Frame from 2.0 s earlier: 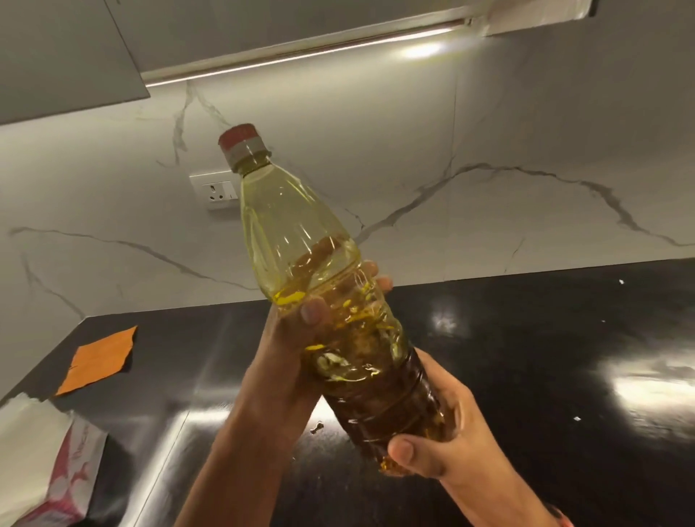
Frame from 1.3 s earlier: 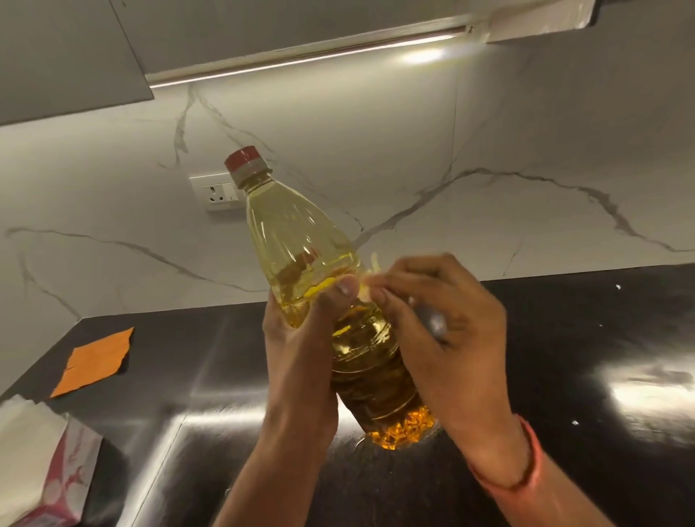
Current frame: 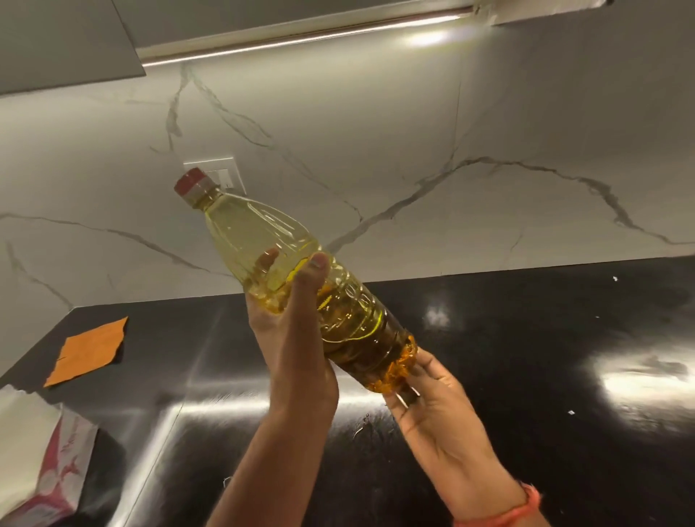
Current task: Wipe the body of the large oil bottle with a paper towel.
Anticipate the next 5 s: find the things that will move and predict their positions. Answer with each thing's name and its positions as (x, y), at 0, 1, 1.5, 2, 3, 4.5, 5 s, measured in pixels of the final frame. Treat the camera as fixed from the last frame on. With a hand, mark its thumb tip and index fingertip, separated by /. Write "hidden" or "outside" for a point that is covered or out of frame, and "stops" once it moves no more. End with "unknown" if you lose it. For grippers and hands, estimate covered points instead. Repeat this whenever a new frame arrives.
large oil bottle with red cap: (306, 287) (284, 283) (273, 285) (266, 284) (303, 298) (322, 281) (355, 307)
crumpled paper towel: hidden (413, 330) (413, 319) (409, 314) (325, 293) (394, 322) (367, 266)
left hand: (325, 261)/(286, 246) (305, 280)/(296, 255) (281, 274)/(271, 254) (274, 273)/(269, 262) (302, 267)/(306, 265) (326, 266)/(328, 239) (360, 279)/(348, 253)
right hand: (399, 362)/(394, 343) (415, 338)/(408, 323) (408, 333)/(405, 315) (410, 323)/(409, 305) (341, 298)/(324, 293) (394, 397)/(388, 318) (377, 274)/(374, 253)

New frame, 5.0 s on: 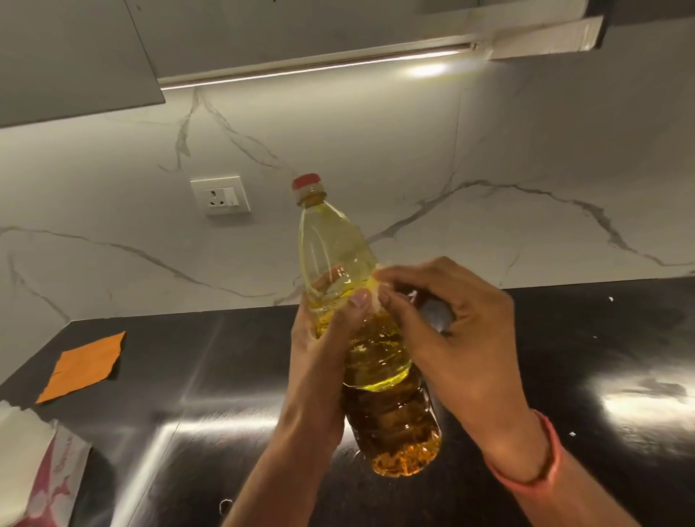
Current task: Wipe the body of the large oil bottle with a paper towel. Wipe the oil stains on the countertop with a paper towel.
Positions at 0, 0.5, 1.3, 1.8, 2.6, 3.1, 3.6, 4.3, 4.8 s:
large oil bottle with red cap: (361, 326) (347, 318) (403, 324) (410, 321) stops
crumpled paper towel: (375, 287) (356, 337) (456, 502) (498, 516) (520, 453) (415, 479) (370, 489) (347, 425) (289, 448)
left hand: (368, 300)/(354, 273) (361, 300)/(339, 272) (433, 328)/(395, 294) (437, 323)/(399, 294) outside/(319, 505) outside outside outside outside
right hand: (385, 295)/(382, 275) (374, 331)/(367, 322) outside/(455, 519) outside/(492, 524) (536, 471)/(530, 461) (425, 486)/(420, 482) (375, 491)/(375, 492) (354, 425)/(358, 425) (295, 450)/(299, 451)

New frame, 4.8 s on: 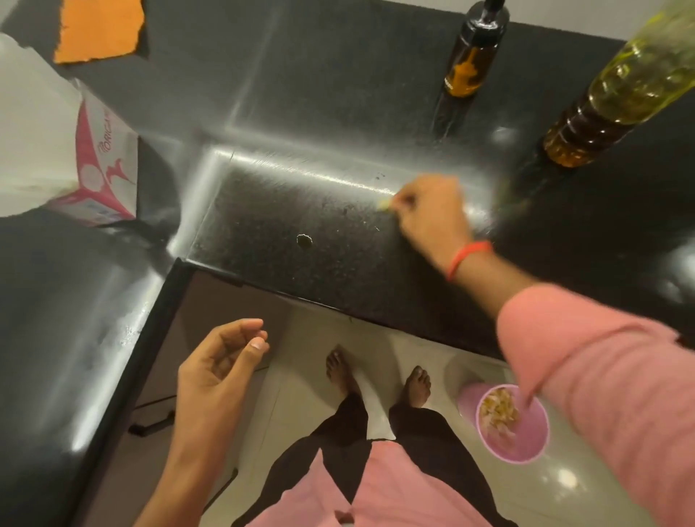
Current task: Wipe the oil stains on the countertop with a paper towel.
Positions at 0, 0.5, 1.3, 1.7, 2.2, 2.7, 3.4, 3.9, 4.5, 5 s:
crumpled paper towel: (387, 203) (376, 220) (387, 176) (323, 195) (337, 167) (327, 256) (348, 135) (361, 145) (364, 205) (359, 245)
left hand: (260, 341)/(263, 324) (244, 356)/(245, 339) (237, 385)/(231, 369) (244, 394)/(239, 378) (240, 405)/(236, 389) (223, 421)/(218, 405) (213, 404)/(210, 386) (228, 371)/(228, 352) (245, 359)/(249, 340) (266, 342)/(273, 323)
right hand: (396, 207)/(397, 210) (391, 221)/(396, 226) (388, 175)/(399, 174) (317, 195)/(338, 191) (335, 168)/(353, 165) (334, 253)/(331, 254) (354, 136)/(367, 139) (381, 146)/(382, 147) (389, 210)/(388, 213) (387, 253)/(387, 253)

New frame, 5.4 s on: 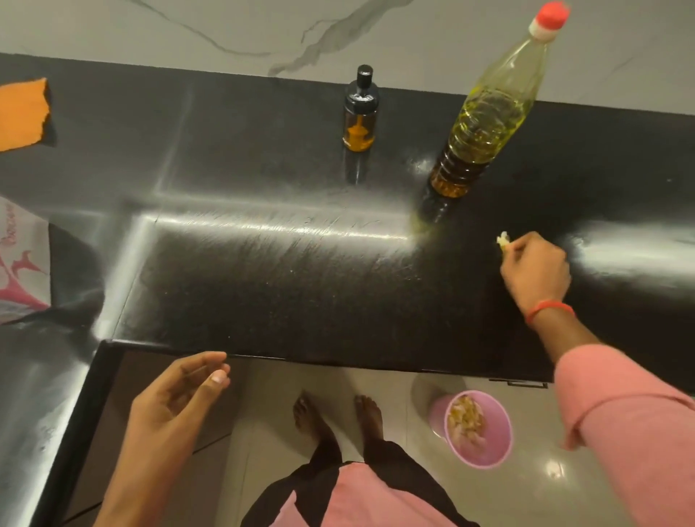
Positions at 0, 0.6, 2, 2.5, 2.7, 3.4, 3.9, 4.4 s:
crumpled paper towel: (504, 241) (491, 279) (478, 274) (548, 294) (461, 338) (505, 281) (360, 287) (339, 278)
left hand: (223, 379)/(227, 359) (267, 333)/(275, 318) (334, 332)/(343, 318) (351, 329)/(361, 315) (385, 319)/(396, 303) (325, 332)/(337, 317) (266, 340)/(274, 324) (227, 344)/(233, 328)
right hand: (510, 250)/(512, 254) (501, 291)/(499, 293) (494, 286)/(489, 288) (562, 310)/(555, 311) (473, 350)/(466, 352) (521, 289)/(519, 295) (378, 294)/(380, 301) (353, 283)/(356, 287)

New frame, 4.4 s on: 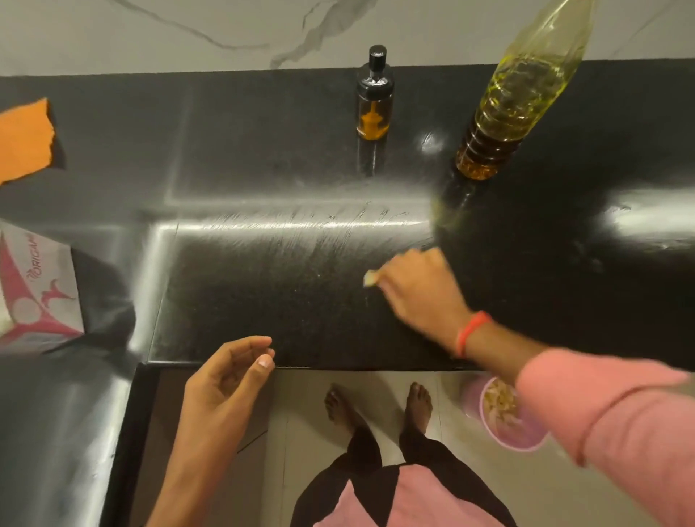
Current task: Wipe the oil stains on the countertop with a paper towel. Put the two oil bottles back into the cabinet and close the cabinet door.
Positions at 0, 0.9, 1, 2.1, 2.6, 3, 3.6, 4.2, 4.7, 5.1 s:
large oil bottle with red cap: (521, 87) (521, 87) (521, 87) (521, 87) (521, 87) (521, 87) (521, 87) (521, 87) (533, 78) (534, 74)
crumpled paper towel: (371, 278) (274, 301) (300, 321) (630, 483) hidden hidden hidden hidden hidden hidden
left hand: (266, 360)/(271, 343) (278, 369)/(283, 352) (289, 359)/(293, 342) (455, 351)/(465, 333) unknown
right hand: (386, 282)/(390, 286) (305, 308)/(294, 304) (329, 334)/(324, 331) (638, 484)/(631, 482) (623, 481)/(624, 459) (614, 454)/(608, 437) (604, 352)/(613, 329) (530, 234)/(543, 197) (466, 151)/(520, 121) (471, 127)/(512, 109)

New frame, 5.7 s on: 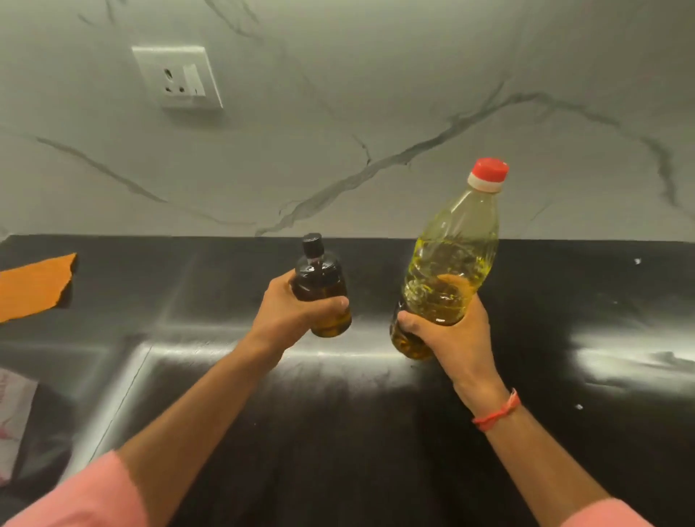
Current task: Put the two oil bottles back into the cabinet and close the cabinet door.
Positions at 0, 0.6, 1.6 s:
large oil bottle with red cap: (448, 266) outside hidden
small oil bottle with black cap: (321, 288) (312, 1) outside
left hand: (338, 309)/(327, 289) outside outside
right hand: (398, 317)/(430, 282) outside unknown

